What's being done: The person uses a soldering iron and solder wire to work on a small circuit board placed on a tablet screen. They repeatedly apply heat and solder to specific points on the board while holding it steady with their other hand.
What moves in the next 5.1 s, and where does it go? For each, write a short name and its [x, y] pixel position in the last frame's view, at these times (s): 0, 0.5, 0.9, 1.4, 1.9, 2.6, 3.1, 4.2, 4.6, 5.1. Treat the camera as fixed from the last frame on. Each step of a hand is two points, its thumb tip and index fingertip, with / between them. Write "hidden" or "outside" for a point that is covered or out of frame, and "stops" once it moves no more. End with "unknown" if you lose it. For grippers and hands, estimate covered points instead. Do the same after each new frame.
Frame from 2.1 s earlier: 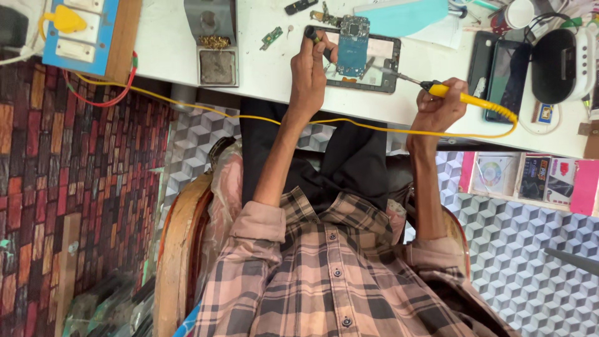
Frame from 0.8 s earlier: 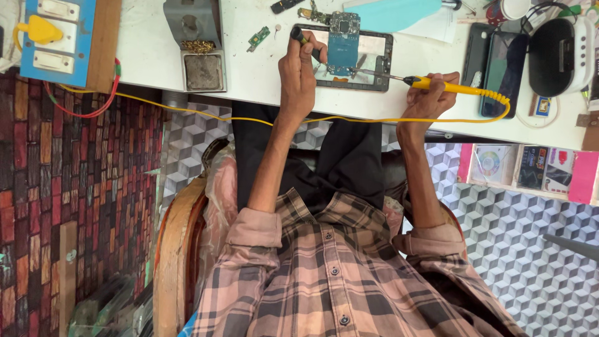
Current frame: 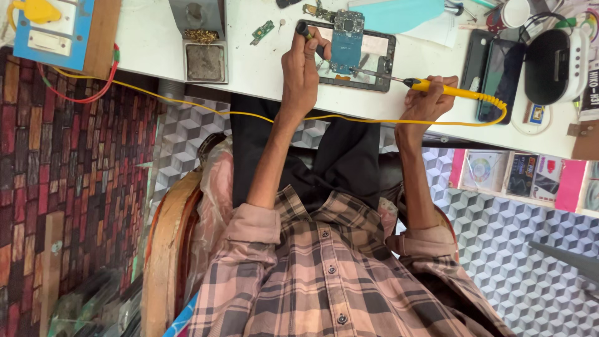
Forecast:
yellow soldering iron: [423, 85] [424, 86] [421, 86] [422, 86] [416, 91] [428, 86] [411, 88] [433, 84] [427, 88] [414, 78]
right hand: [442, 75]/[431, 86] [444, 78]/[433, 84] [442, 77]/[432, 84] [440, 77]/[431, 86] [431, 78]/[429, 92] [450, 79]/[431, 85] [430, 79]/[417, 85] [452, 87]/[443, 79] [425, 85]/[431, 85] [421, 63]/[416, 73]

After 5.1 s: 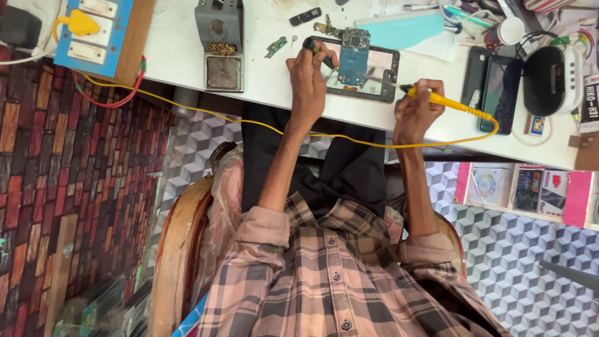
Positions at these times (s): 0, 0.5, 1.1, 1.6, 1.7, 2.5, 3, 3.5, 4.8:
yellow soldering iron: [419, 94] [417, 98] [417, 98] [417, 98] [417, 98] [415, 98] [398, 95] [410, 77] [434, 100]
black and green screwdriver: [321, 53] [325, 56] [324, 54] [324, 54] [323, 54] [325, 54] [327, 58] [328, 57] [340, 63]
left hand: [319, 53]/[328, 49] [322, 53]/[332, 51] [321, 51]/[330, 50] [323, 50]/[333, 52] [323, 50]/[333, 52] [324, 53]/[333, 45] [329, 55]/[337, 58] [330, 57]/[334, 59] [343, 61]/[347, 64]
right hand: [426, 79]/[421, 88] [423, 86]/[418, 94] [424, 85]/[417, 93] [425, 86]/[419, 93] [425, 85]/[417, 94] [420, 85]/[414, 93] [387, 74]/[393, 92] [396, 60]/[407, 87] [447, 87]/[434, 98]

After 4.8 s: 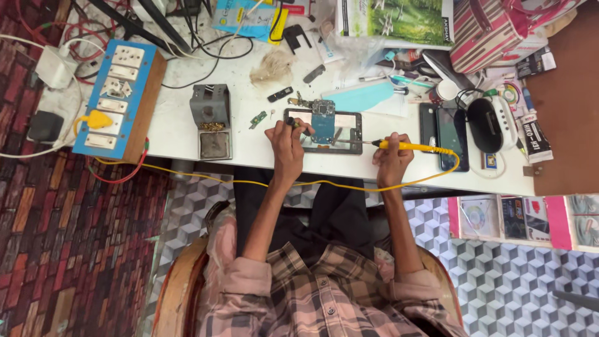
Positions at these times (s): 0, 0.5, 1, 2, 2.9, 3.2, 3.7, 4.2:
yellow soldering iron: [388, 145] [390, 147] [387, 145] [389, 147] [384, 149] [382, 147] [379, 132] [364, 125]
right hand: [396, 134]/[388, 143] [397, 135]/[391, 143] [396, 134]/[389, 142] [397, 136]/[390, 144] [391, 139]/[386, 147] [387, 137]/[385, 146] [379, 121]/[385, 133] [359, 110]/[369, 128]

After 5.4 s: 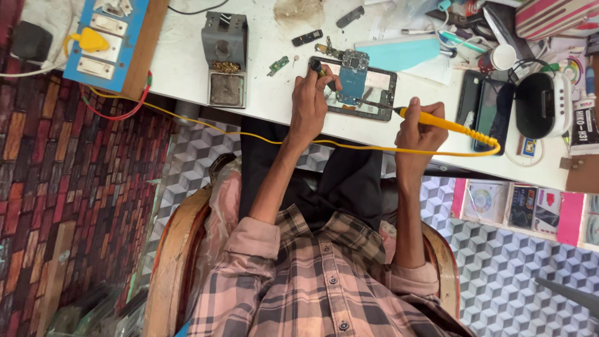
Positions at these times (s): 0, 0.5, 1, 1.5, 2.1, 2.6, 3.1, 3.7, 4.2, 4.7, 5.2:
yellow soldering iron: [413, 114] [408, 110] [412, 99] [443, 115] [432, 115] [426, 117] [424, 115] [421, 116] [420, 120] [410, 113] [413, 94]
black and green screwdriver: [325, 76] [326, 75] [325, 73] [325, 73] [323, 75] [322, 77] [322, 76] [322, 78] [323, 77] [324, 75] [294, 81]
left hand: [321, 79]/[332, 71] [324, 76]/[332, 74] [325, 75]/[331, 73] [321, 75]/[331, 69] [323, 75]/[329, 74] [321, 74]/[327, 77] [323, 73]/[330, 80] [322, 75]/[329, 78] [324, 76]/[330, 78] [324, 76]/[333, 74] [296, 80]/[315, 84]
right hand: [415, 101]/[416, 118] [407, 90]/[409, 120] [410, 82]/[410, 101] [461, 105]/[444, 115] [451, 106]/[437, 113] [446, 109]/[433, 115] [444, 106]/[430, 115] [441, 106]/[428, 114] [435, 113]/[425, 118] [418, 97]/[415, 106] [412, 76]/[412, 86]

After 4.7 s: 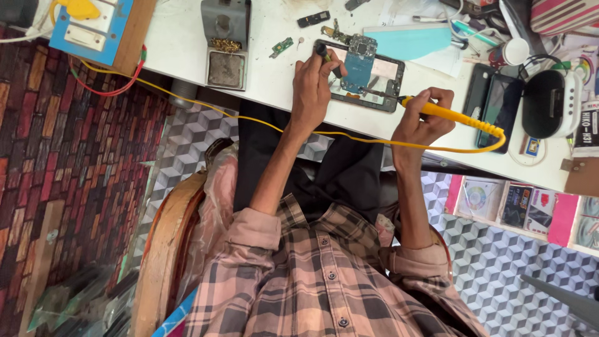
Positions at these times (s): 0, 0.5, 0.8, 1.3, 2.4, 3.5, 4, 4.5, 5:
yellow soldering iron: [417, 104] [422, 84] [439, 78] [443, 74] [438, 90] [430, 112] stops
black and green screwdriver: [329, 60] [299, 63] [509, 303] hidden [329, 41] [330, 57] [334, 58] [328, 55] [321, 52]
left hand: [329, 61]/[338, 59] [303, 63]/[321, 68] [407, 223]/[415, 231] [443, 258]/[446, 251] [337, 42]/[334, 40] [331, 49]/[337, 56] [337, 53]/[340, 61] [329, 49]/[335, 54] [323, 47]/[331, 52]
right hand: [427, 88]/[423, 97] [422, 64]/[421, 76] [438, 60]/[435, 70] [448, 55]/[442, 68] [438, 73]/[433, 86] [451, 104]/[435, 111] [447, 102]/[434, 108] stops

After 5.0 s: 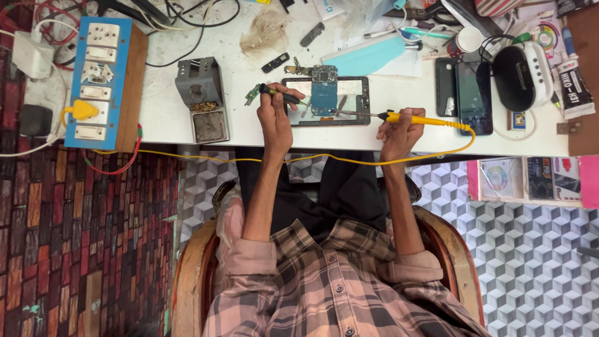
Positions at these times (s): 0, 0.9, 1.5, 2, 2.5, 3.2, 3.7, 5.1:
yellow soldering iron: [395, 117] [393, 116] [393, 116] [393, 117] [393, 120] [393, 117] [386, 120] [371, 89]
right hand: [410, 107]/[401, 115] [408, 107]/[400, 115] [408, 106]/[400, 115] [409, 108]/[401, 116] [408, 110]/[401, 118] [407, 108]/[400, 116] [396, 108]/[397, 118] [356, 86]/[373, 82]

